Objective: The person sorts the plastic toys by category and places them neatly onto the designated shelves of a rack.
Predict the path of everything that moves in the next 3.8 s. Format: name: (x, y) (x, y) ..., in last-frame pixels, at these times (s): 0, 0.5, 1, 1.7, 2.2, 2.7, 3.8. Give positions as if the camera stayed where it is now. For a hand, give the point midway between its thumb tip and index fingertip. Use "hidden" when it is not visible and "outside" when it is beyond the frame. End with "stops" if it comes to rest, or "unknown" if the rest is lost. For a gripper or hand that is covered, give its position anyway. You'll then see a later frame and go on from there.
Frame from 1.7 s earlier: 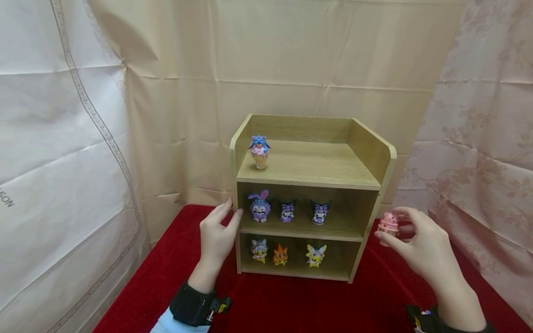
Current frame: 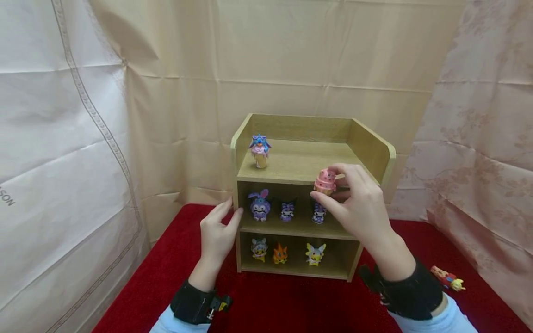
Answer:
pink ice cream cone toy: (325, 185) (313, 167) (299, 156) (287, 151) stops
right hand: (321, 183) (310, 165) (297, 153) (285, 147) stops

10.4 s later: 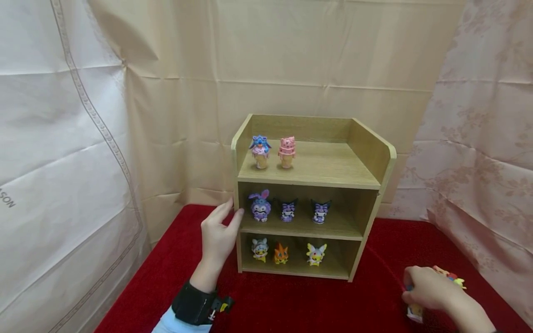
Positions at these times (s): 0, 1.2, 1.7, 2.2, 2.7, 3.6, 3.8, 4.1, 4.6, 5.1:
blue and white ice cream cone toy with red top: (415, 304) (369, 263) (352, 252) (339, 236) (333, 212) (329, 169) (331, 162) (330, 155) (325, 151) (315, 152)
right hand: (404, 292) (363, 258) (345, 246) (335, 230) (330, 207) (328, 164) (329, 156) (327, 149) (321, 144) (312, 143)

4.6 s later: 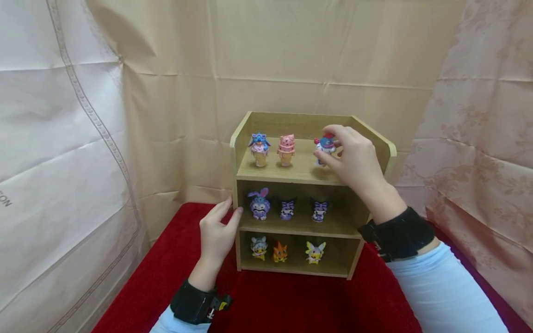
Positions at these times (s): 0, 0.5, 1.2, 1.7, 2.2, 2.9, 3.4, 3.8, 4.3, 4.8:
blue and white ice cream cone toy with red top: (325, 150) (315, 150) (313, 150) stops
right hand: (321, 142) (312, 142) (310, 144) (311, 146) (309, 145) (309, 146) (315, 144) (325, 150) (345, 167) (376, 190)

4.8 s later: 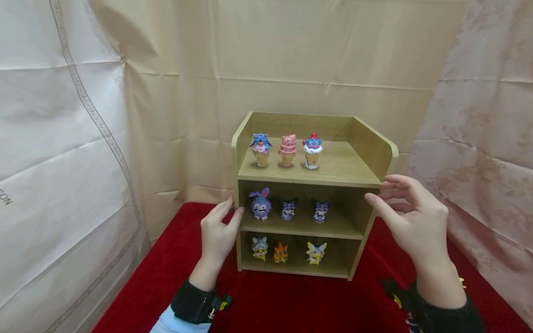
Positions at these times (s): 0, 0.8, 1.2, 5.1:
red and yellow ice cream cone toy: (450, 278) (450, 278) (450, 278) (441, 249)
right hand: (377, 190) (430, 203) (435, 215) (440, 246)

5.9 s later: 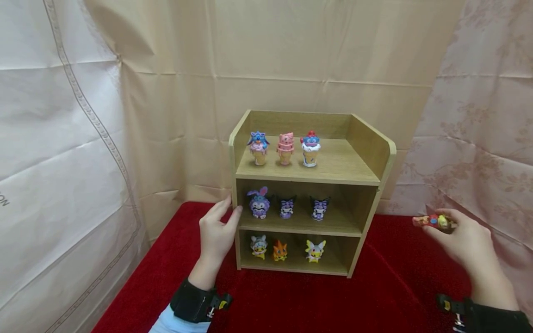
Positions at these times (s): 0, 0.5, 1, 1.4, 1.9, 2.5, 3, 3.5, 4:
red and yellow ice cream cone toy: (433, 221) (428, 216) (417, 212) (398, 211) (377, 203) (357, 182) (352, 162) (350, 155) (346, 152)
right hand: (430, 219) (425, 215) (420, 211) (400, 212) (377, 204) (358, 183) (350, 160) (345, 151) (342, 147)

